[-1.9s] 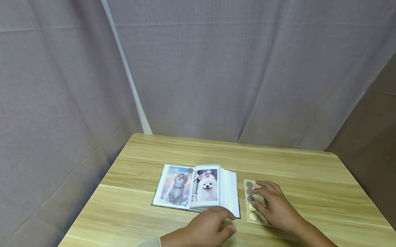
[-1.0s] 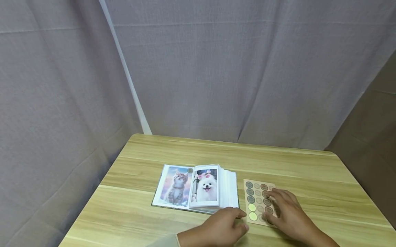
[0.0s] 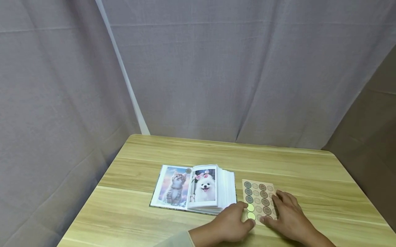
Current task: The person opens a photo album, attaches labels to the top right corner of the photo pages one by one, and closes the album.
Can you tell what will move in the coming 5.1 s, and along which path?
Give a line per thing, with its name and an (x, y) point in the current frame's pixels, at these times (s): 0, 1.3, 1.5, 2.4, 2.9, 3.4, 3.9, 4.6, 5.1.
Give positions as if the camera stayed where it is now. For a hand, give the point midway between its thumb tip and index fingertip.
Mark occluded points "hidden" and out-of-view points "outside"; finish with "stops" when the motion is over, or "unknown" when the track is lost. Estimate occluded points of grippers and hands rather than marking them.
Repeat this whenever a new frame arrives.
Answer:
left hand: (258, 212) (257, 205) (258, 204) (257, 202) (257, 198) (257, 195) (258, 199) (260, 200) (261, 201)
right hand: (272, 205) (273, 205) (274, 205) (272, 206) (273, 205) (273, 204) (271, 205) (268, 200) (267, 199)

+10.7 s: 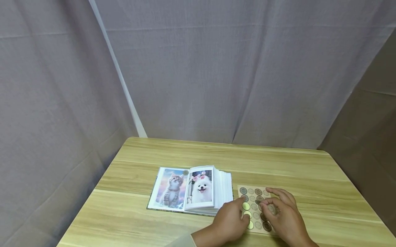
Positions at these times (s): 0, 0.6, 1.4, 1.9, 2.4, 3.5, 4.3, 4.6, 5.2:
round gray sticker: (258, 202) (256, 200) (253, 199) (250, 198) (249, 198) (246, 191) (240, 184) (237, 182) (235, 179)
left hand: (253, 204) (256, 211) (239, 207) (227, 204) (221, 206) (224, 216) unknown
right hand: (268, 205) (266, 203) (262, 200) (261, 200) (260, 201) (256, 193) (248, 183) (246, 181) (243, 179)

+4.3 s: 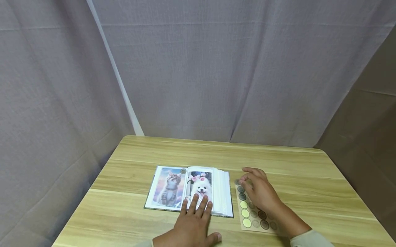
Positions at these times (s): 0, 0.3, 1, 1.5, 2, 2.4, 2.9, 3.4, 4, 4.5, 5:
round gray sticker: (238, 183) (235, 180) (233, 178) (228, 176) (224, 175) (222, 174) (220, 173) (218, 171) (216, 170) (213, 169) (212, 169)
right hand: (246, 182) (244, 180) (241, 177) (237, 175) (234, 174) (231, 173) (229, 172) (226, 170) (225, 169) (223, 168) (221, 168)

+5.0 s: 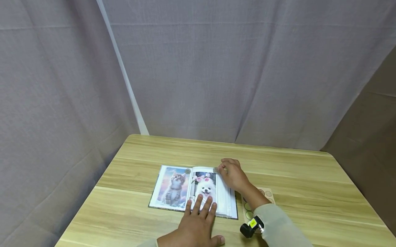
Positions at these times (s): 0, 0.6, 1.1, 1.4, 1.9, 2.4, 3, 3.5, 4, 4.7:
right hand: (226, 169) (224, 169) (223, 170) (222, 169) (219, 171) (221, 175) (223, 178) (227, 182) (227, 185) (226, 190)

